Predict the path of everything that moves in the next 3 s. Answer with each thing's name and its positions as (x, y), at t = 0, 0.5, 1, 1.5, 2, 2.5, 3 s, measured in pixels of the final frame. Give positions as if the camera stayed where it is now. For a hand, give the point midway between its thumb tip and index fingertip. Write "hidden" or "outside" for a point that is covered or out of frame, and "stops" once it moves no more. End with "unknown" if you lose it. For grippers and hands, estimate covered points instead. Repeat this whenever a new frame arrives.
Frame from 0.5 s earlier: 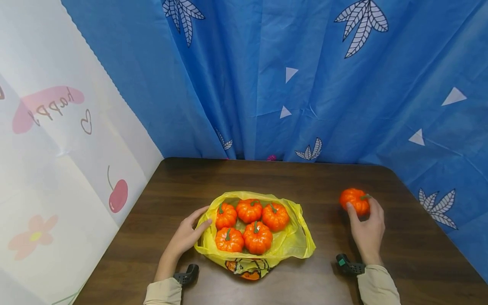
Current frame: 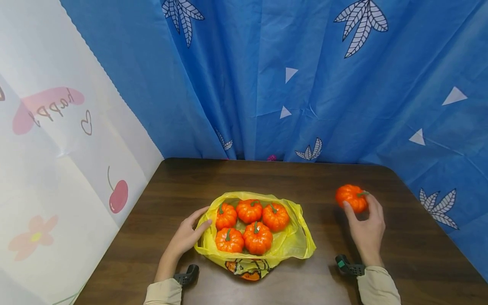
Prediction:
small orange pumpkin: (351, 198) (344, 198) (333, 199) (318, 205) (307, 210) (295, 218) (286, 231)
right hand: (357, 199) (350, 200) (338, 200) (322, 206) (310, 212) (298, 220) (287, 232)

